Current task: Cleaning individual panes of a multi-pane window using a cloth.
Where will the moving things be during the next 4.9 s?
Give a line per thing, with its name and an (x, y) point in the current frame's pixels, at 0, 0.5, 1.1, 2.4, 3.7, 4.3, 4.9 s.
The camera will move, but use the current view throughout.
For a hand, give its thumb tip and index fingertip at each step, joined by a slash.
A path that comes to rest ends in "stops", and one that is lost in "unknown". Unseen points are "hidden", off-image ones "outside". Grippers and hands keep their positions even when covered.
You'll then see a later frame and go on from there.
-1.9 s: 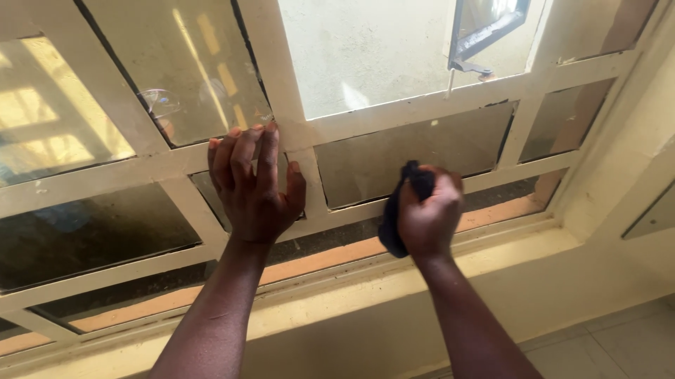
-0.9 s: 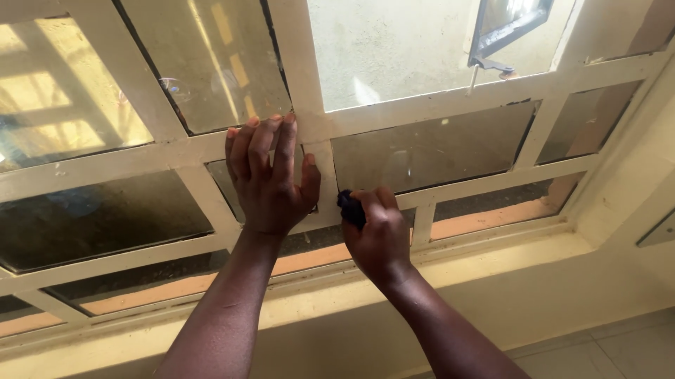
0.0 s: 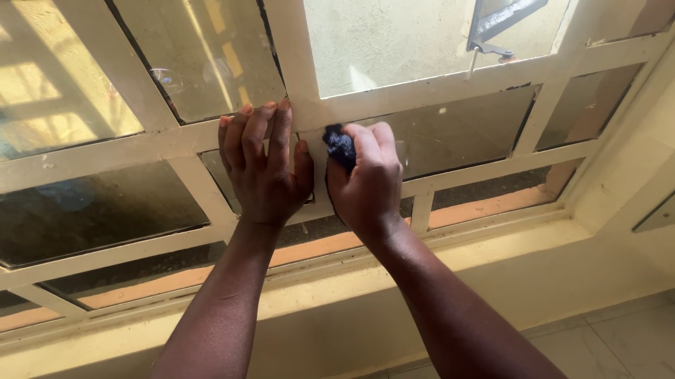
dark blue cloth: (342, 153) (361, 144) (425, 139) (384, 189) (390, 187) (419, 192) (430, 172)
right hand: (336, 147)/(345, 129) (353, 139)/(365, 120) (421, 124)/(432, 110) (376, 177)/(387, 169) (375, 176)/(388, 173) (409, 180)/(418, 177) (426, 157)/(436, 149)

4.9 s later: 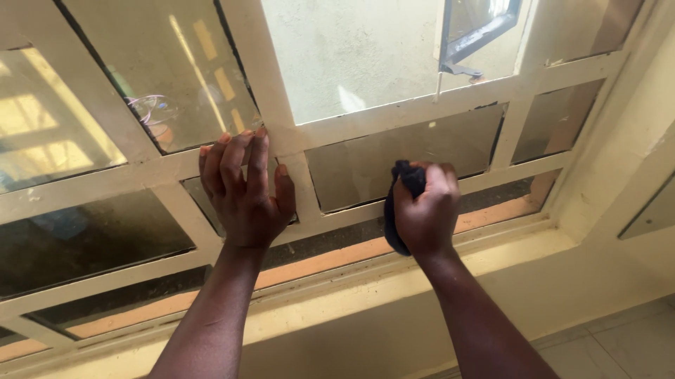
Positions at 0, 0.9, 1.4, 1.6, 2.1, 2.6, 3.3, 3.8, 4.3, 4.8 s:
dark blue cloth: (407, 189) (335, 212) (334, 216) (337, 209) (334, 218) (337, 208) (343, 209) (344, 202) (339, 174) (332, 223)
right hand: (402, 175)/(412, 167) (328, 207)/(335, 194) (328, 212)/(333, 200) (330, 203)/(336, 192) (326, 212)/(331, 201) (329, 199)/(334, 190) (333, 200)/(341, 191) (336, 197)/(342, 183) (330, 169)/(336, 155) (324, 219)/(330, 208)

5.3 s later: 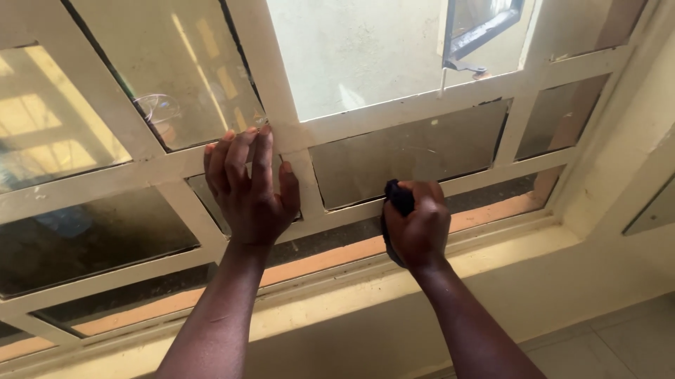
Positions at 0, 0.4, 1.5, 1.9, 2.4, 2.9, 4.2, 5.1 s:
dark blue cloth: (400, 205) (413, 180) (321, 178) (332, 205) (338, 216) (345, 247) (336, 345) (326, 340)
left hand: (284, 162)/(266, 129) (284, 164)/(266, 130) (284, 163)/(266, 131) (288, 162)/(269, 131) (287, 162)/(270, 129) (288, 162)/(269, 130) (323, 306)/(333, 274) (322, 272)/(326, 269)
right hand: (391, 197)/(401, 186) (410, 161)/(420, 157) (314, 174)/(320, 158) (325, 200)/(332, 188) (331, 212)/(337, 201) (335, 226)/(343, 218) (321, 301)/(328, 270) (362, 286)/(348, 284)

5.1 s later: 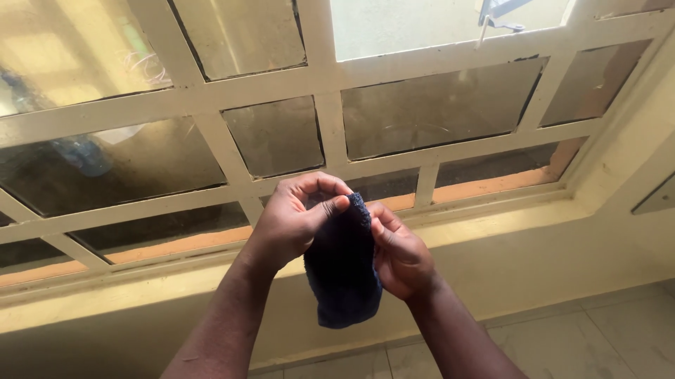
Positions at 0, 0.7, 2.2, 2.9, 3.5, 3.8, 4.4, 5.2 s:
dark blue cloth: (344, 263) (358, 249) (353, 179) (343, 176) (339, 174) (342, 151) (337, 151) (348, 156)
left hand: (346, 201)/(349, 200) (277, 115)/(263, 80) (282, 115)/(259, 71) stops
right hand: (380, 221)/(366, 219) (361, 193)/(363, 197) (348, 167)/(353, 160) (337, 161)/(342, 156) (331, 160)/(335, 154) (333, 138)/(339, 131) (328, 136)/(333, 129) (340, 142)/(347, 136)

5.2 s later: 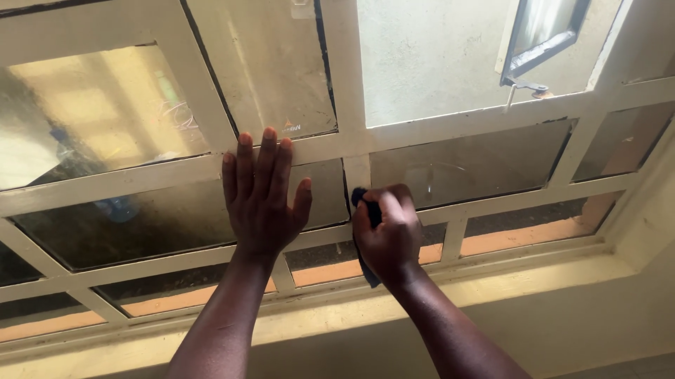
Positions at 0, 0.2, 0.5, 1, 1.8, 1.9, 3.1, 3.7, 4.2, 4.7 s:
dark blue cloth: (371, 217) (378, 213) (377, 193) (366, 185) (364, 252) (368, 250) (384, 244) (383, 258) (395, 244) (390, 247)
left hand: (304, 177)/(285, 138) (304, 178)/(285, 139) (305, 177)/(286, 139) (305, 177)/(286, 140) (302, 175)/(286, 138) (302, 176)/(285, 138) (303, 176)/(286, 139) (340, 194)/(325, 157) stops
right hand: (363, 203)/(370, 197) (368, 199)/(374, 194) (368, 177)/(375, 169) (354, 167)/(361, 160) (356, 239)/(363, 232) (358, 238)/(365, 231) (376, 230)/(382, 227) (374, 245)/(379, 240) (386, 231)/(391, 227) (381, 237)/(388, 227)

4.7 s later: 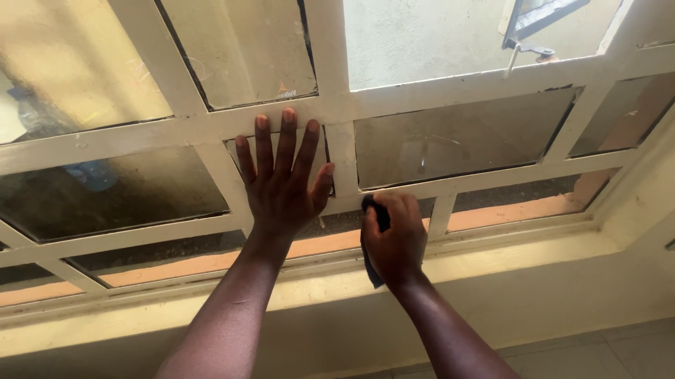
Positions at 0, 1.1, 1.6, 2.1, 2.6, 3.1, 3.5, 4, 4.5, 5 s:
dark blue cloth: (380, 222) (387, 220) (385, 227) (398, 218) (386, 217) (401, 223) (404, 223) (396, 224) (408, 214) (404, 218)
right hand: (371, 211)/(378, 201) (381, 210)/(387, 201) (382, 212)/(388, 203) (394, 204)/(399, 198) (381, 204)/(386, 197) (396, 209)/(401, 202) (397, 210)/(403, 202) (394, 211)/(398, 205) (405, 200)/(411, 194) (402, 203)/(406, 197)

